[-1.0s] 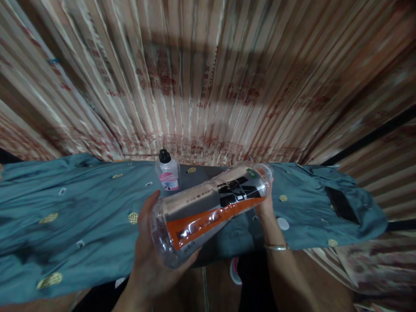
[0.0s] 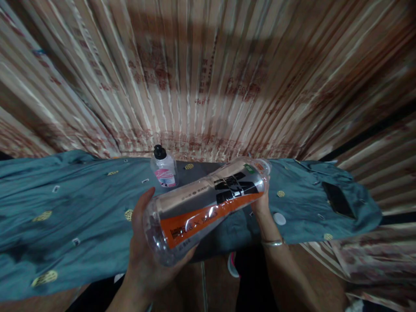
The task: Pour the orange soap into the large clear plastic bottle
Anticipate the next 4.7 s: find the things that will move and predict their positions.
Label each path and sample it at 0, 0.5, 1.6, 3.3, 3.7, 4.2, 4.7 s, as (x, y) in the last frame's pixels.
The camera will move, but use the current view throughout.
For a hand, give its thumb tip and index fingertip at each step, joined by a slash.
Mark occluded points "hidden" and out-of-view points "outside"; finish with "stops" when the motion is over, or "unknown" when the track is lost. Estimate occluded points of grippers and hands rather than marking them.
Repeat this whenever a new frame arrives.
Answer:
right hand: (266, 173)/(247, 166) (270, 175)/(244, 168) (253, 180)/(245, 173) (245, 186)/(242, 176) stops

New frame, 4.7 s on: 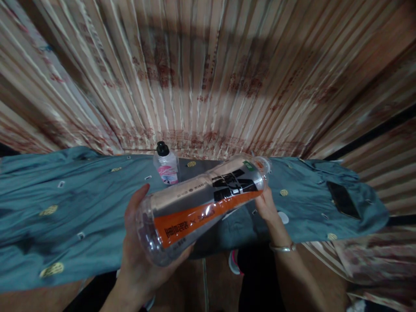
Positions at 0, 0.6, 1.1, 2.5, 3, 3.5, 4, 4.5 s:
large clear plastic bottle with orange and black label: (202, 205) (203, 202) (202, 198) (211, 193) (209, 194) stops

